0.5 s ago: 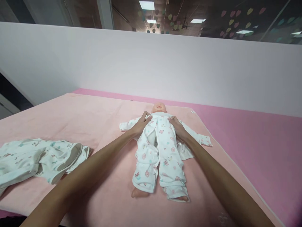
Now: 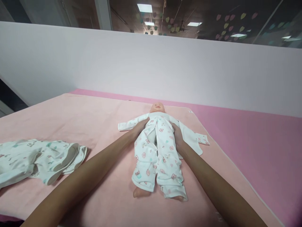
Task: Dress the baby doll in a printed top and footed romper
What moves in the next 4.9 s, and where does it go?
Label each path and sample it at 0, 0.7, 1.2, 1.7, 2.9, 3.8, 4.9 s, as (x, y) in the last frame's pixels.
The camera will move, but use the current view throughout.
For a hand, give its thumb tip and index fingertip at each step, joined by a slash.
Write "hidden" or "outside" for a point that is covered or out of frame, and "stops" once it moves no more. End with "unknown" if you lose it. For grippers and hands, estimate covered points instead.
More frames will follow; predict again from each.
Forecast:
white baby pants with pink print: (158, 153) (156, 154) (157, 151) (156, 153) (158, 152) (158, 152) (155, 163)
right hand: (169, 122)/(165, 126) (170, 119)/(171, 124) (162, 114)/(165, 118) (169, 118)/(165, 122) (168, 116)/(171, 118) (153, 195)/(151, 193) (182, 211)/(182, 201)

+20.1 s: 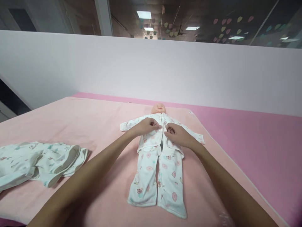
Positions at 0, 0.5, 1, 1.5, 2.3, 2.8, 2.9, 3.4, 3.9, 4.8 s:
left hand: (164, 129)/(154, 129) (162, 126)/(150, 127) (163, 127)/(151, 127) (161, 127)/(154, 129) (162, 128)/(159, 130) (160, 126)/(157, 130) (160, 126)/(157, 129) (161, 124)/(155, 128) (160, 122)/(156, 121) (160, 120)/(158, 121)
right hand: (166, 133)/(170, 133) (165, 129)/(164, 127) (163, 128)/(164, 128) (161, 128)/(164, 127) (161, 130)/(163, 128) (160, 128)/(164, 128) (160, 129)/(165, 128) (164, 126)/(164, 128) (166, 123)/(167, 124) (163, 118)/(163, 118)

